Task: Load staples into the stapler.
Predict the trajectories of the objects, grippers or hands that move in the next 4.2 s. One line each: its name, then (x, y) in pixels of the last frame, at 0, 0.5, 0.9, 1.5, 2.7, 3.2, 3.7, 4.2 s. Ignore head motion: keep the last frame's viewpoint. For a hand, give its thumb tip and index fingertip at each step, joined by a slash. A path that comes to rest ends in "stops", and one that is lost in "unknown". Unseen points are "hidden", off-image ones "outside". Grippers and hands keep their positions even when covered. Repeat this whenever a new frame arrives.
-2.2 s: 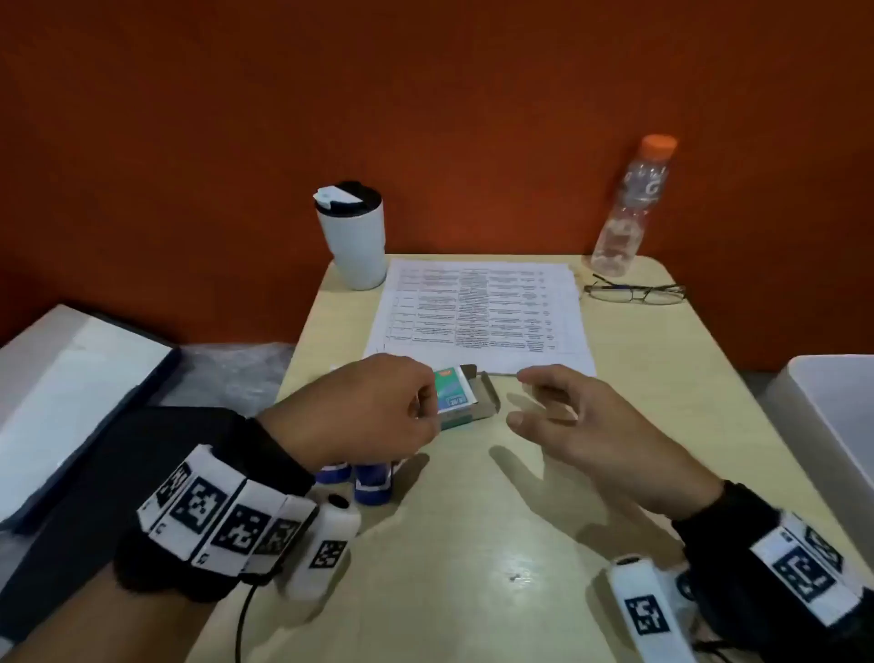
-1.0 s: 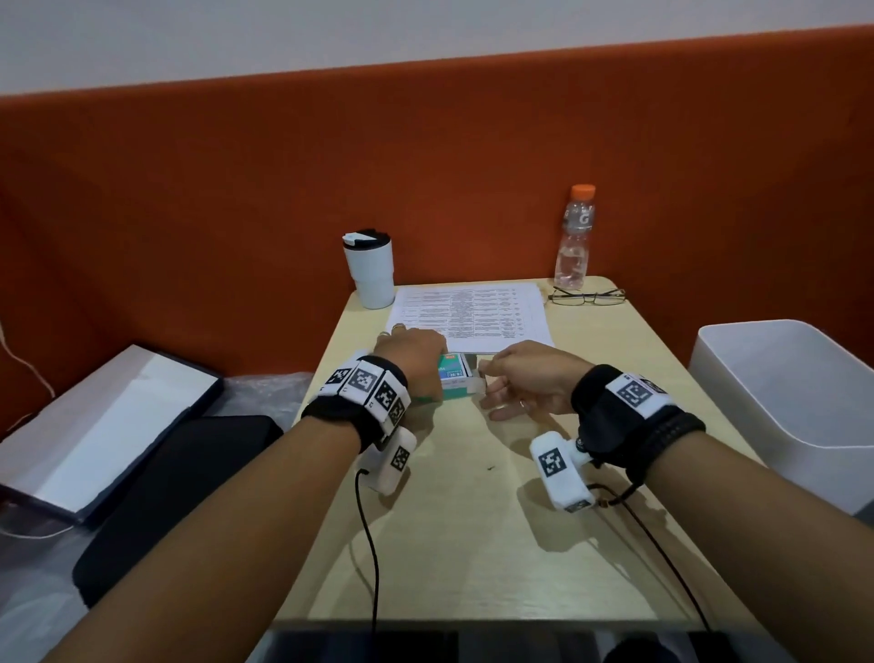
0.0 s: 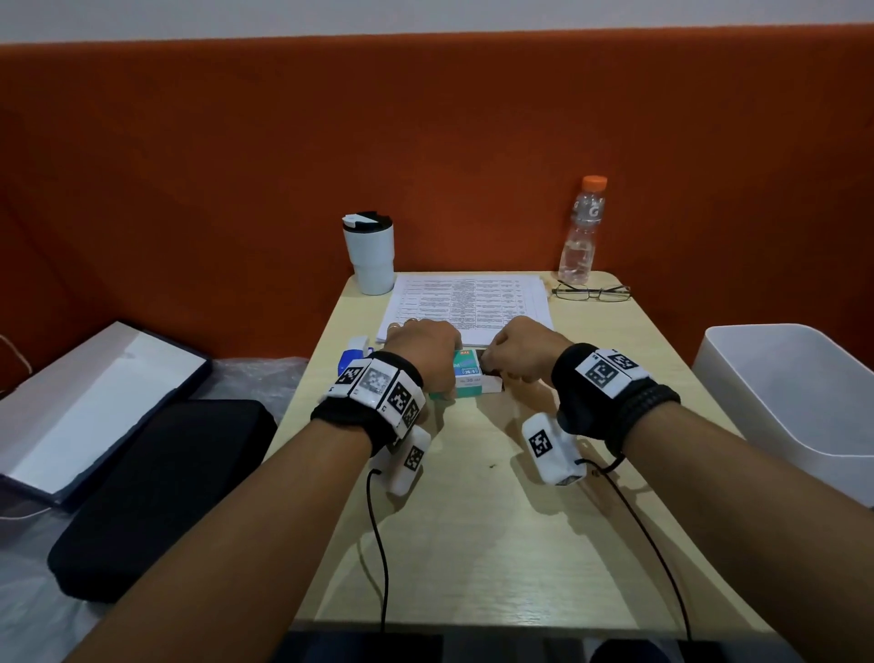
green and white staple box: (471, 372) (468, 373) (467, 371) (471, 372) (462, 366) (421, 375) (462, 437) (462, 437)
strip of metal staples: hidden hidden hidden (494, 370) (498, 339) (459, 347) hidden hidden
blue and white stapler: (387, 405) (387, 405) (387, 405) (387, 405) (387, 405) (387, 405) (391, 396) (451, 420)
left hand: (451, 396)/(455, 350) (452, 397)/(451, 352) (452, 399)/(451, 354) (452, 400)/(453, 355) (441, 393)/(444, 353) (429, 363)/(409, 348) (372, 401)/(400, 376) (473, 430)/(452, 405)
right hand: (487, 368)/(495, 376) (487, 369)/(477, 353) (500, 386)/(476, 365) (496, 397)/(488, 370) (499, 369)/(495, 348) (470, 364)/(468, 378) (465, 390)/(460, 404) (493, 389)/(500, 405)

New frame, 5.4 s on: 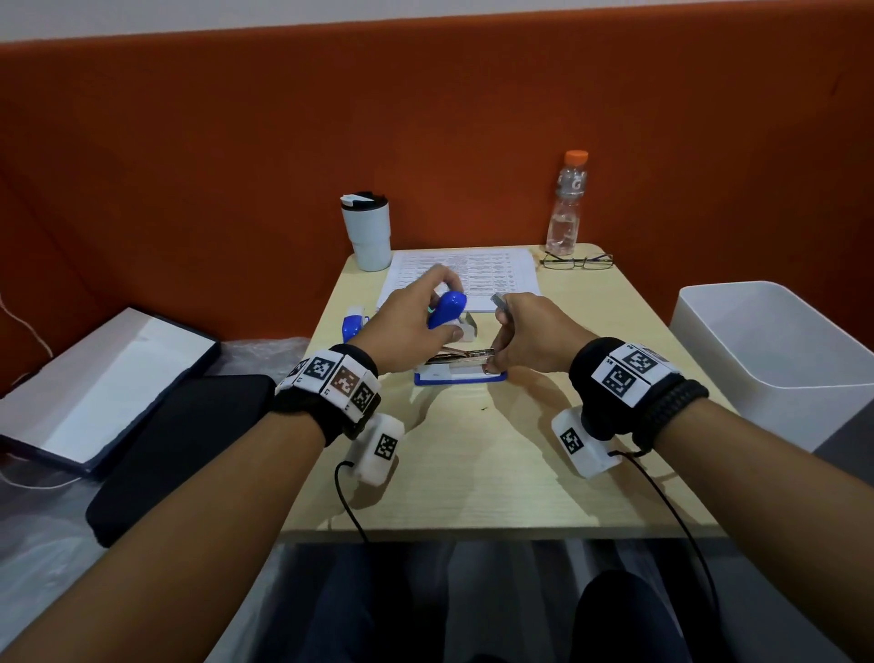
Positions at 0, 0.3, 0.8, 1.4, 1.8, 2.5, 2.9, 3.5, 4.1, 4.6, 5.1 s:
strip of metal staples: (500, 302) (497, 302) (496, 304) (512, 306) (515, 308) (479, 345) (474, 358) (470, 360) (471, 360) (475, 361) hidden
blue and white stapler: (457, 364) (456, 365) (453, 368) (468, 373) stops
left hand: (461, 332)/(460, 299) (441, 326)/(437, 304) (401, 344)/(383, 313) (410, 389)/(429, 362) (450, 369)/(458, 354) (455, 375)/(460, 359) (456, 374)/(458, 355) (455, 374)/(457, 352) (452, 377)/(456, 353) (452, 377)/(453, 358) (423, 402)/(417, 367)
right hand: (492, 373)/(503, 329) (494, 376)/(505, 331) (497, 375)/(507, 330) (518, 376)/(524, 330) (514, 376)/(527, 335) (485, 351)/(497, 366) (487, 365)/(482, 358) (490, 355)/(482, 360) (489, 359)/(478, 359) (500, 360)/(482, 362) (509, 366)/(503, 363)

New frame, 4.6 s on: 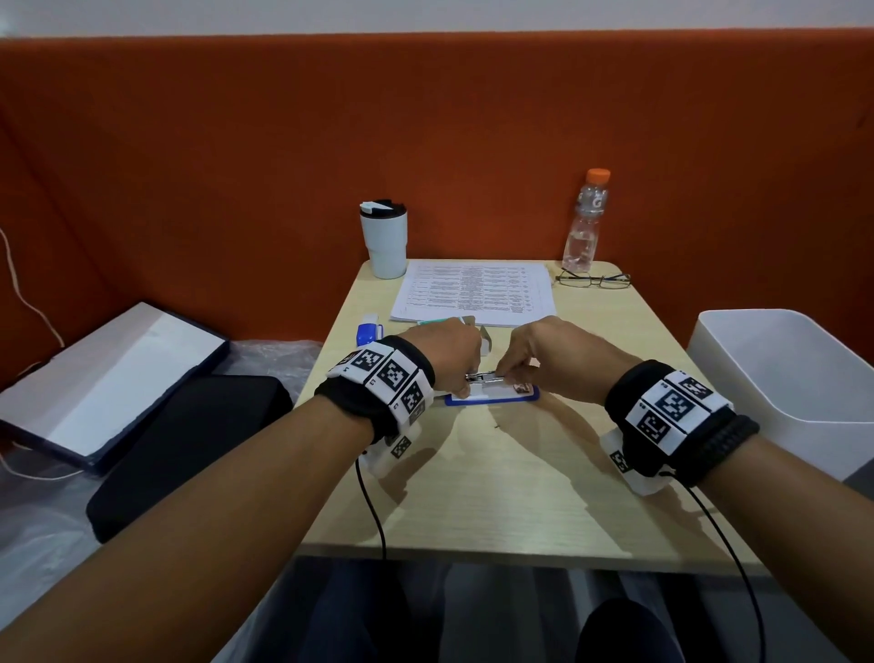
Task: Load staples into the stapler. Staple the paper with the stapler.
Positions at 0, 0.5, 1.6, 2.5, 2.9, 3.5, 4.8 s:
left hand: (465, 390)/(467, 371) (434, 414)/(430, 378) (496, 378)/(502, 334) (499, 319)/(492, 318) (463, 347)/(465, 326) (450, 345)/(451, 326) (475, 305)/(473, 301)
right hand: (515, 375)/(497, 377) (524, 382)/(517, 379) (531, 384)/(531, 359) (526, 328)/(522, 319) (526, 314)/(520, 313) (539, 305)/(532, 314) (550, 300)/(541, 298)

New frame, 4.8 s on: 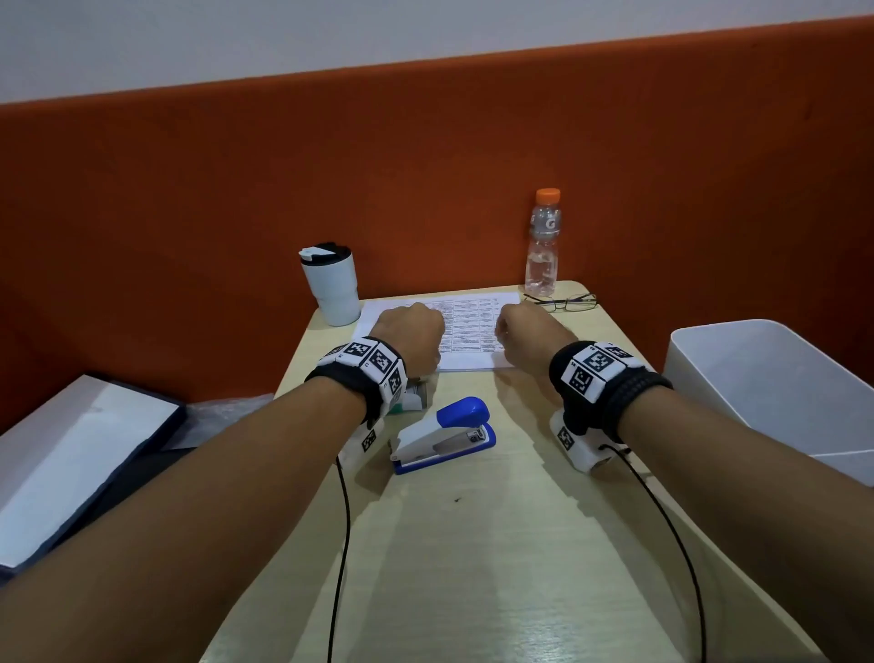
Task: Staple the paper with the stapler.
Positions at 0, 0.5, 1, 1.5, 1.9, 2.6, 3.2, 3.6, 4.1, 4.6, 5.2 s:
printed paper sheets: (451, 325) (447, 327) (450, 276) (501, 234) (510, 263) (460, 269) (418, 301) (383, 294) (395, 289) (394, 289) (378, 275)
left hand: (429, 352)/(428, 348) (439, 384)/(437, 363) (439, 361)/(405, 323) (417, 309)/(389, 286) (416, 280)/(394, 267) (374, 359)/(374, 334) (388, 370)/(383, 345) (372, 396)/(366, 354) (419, 354)/(408, 334) (417, 372)/(398, 341) (410, 361)/(388, 336)
right hand: (511, 337)/(501, 335) (523, 347)/(534, 344) (534, 296)/(527, 283) (618, 219)/(605, 222) (653, 193)/(639, 197) (510, 308)/(502, 285) (495, 363)/(477, 320) (476, 381)/(467, 369) (463, 378)/(449, 350) (460, 372)/(452, 358) (437, 412)/(479, 425)

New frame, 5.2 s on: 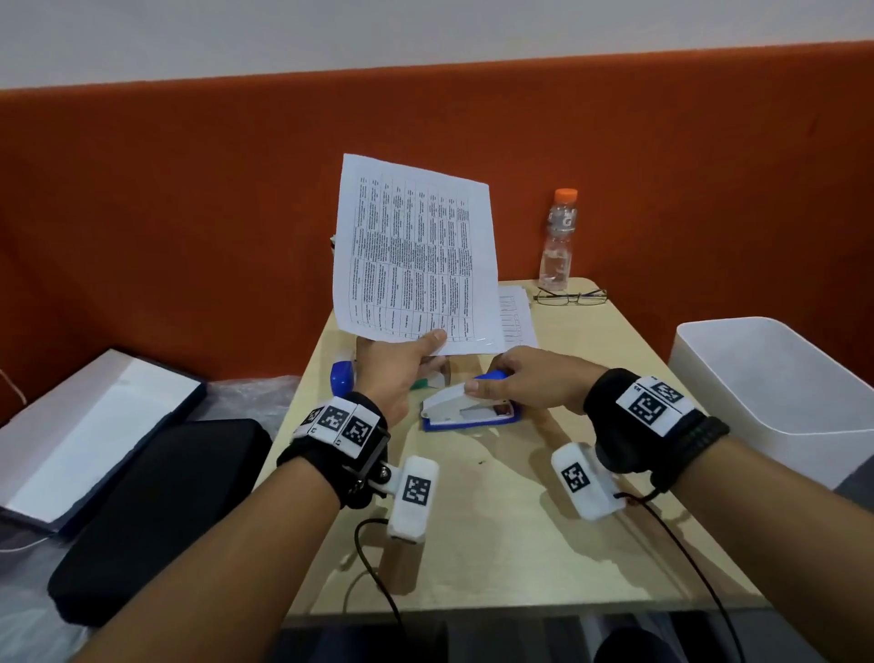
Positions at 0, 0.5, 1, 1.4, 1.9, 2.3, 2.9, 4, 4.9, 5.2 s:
blue and white stapler: (468, 403) (499, 387) (507, 358) (525, 362) (530, 360) (526, 361) (529, 362) (533, 369) stops
printed paper sheets: (414, 257) (418, 245) (397, 242) (426, 243) (435, 240) (431, 243) (431, 248) (442, 258) (437, 258) (429, 258)
left hand: (441, 336)/(420, 314) (451, 326)/(432, 312) (448, 312)/(419, 292) (470, 320)/(441, 291) (482, 318)/(449, 284) (478, 320)/(443, 287) (479, 320)/(444, 292) (489, 326)/(460, 298) (483, 325)/(451, 297) (478, 324)/(446, 298)
right hand: (464, 383)/(501, 397) (495, 382)/(509, 354) (499, 319)/(486, 325) (517, 309)/(490, 333) (517, 310)/(494, 324) (510, 312)/(490, 323) (510, 313)/(493, 326) (512, 319)/(506, 338) (515, 312)/(498, 334) (515, 313)/(496, 336)

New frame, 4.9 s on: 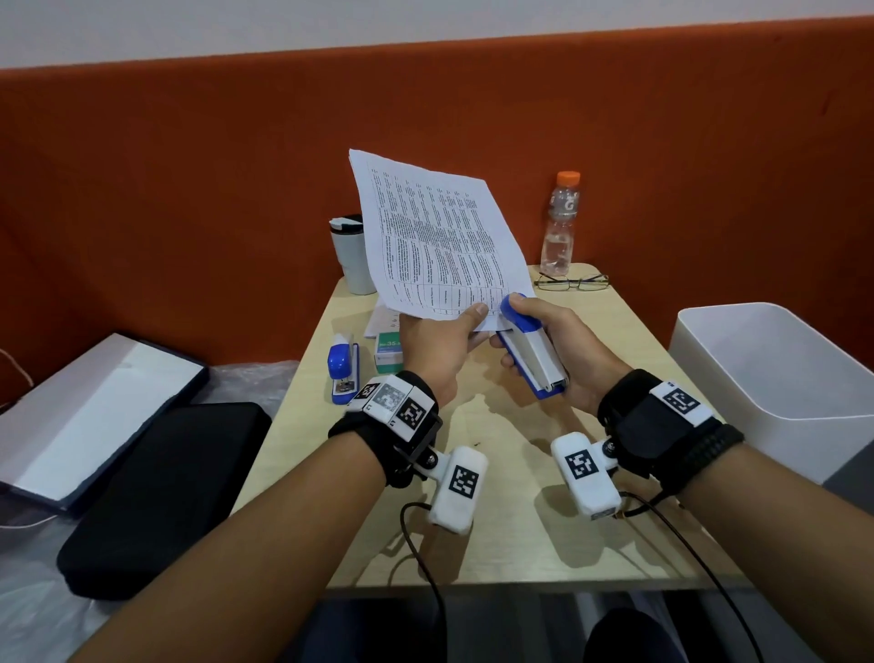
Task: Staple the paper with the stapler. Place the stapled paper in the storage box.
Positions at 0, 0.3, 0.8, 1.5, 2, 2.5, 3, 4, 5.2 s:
blue and white stapler: (531, 349) (534, 353) (532, 388) (530, 406) (536, 401) stops
printed paper sheets: (434, 241) (426, 240) (416, 250) (426, 261) (437, 280) (474, 293) (479, 300) (503, 310) (536, 273)
left hand: (481, 308)/(449, 281) (475, 307)/(443, 281) (469, 304)/(437, 280) (474, 313)/(439, 281) (475, 291)/(465, 284) (485, 266)/(476, 252) (509, 276)/(505, 268) (520, 264)/(513, 283) (534, 301)/(535, 368)
right hand: (512, 295)/(495, 317) (512, 296)/(494, 319) (497, 371)/(518, 378) (494, 396)/(522, 377) (513, 323)/(520, 284) (546, 269)/(534, 274) (541, 279)/(535, 281) (542, 260)/(514, 278) (561, 282)/(546, 275)

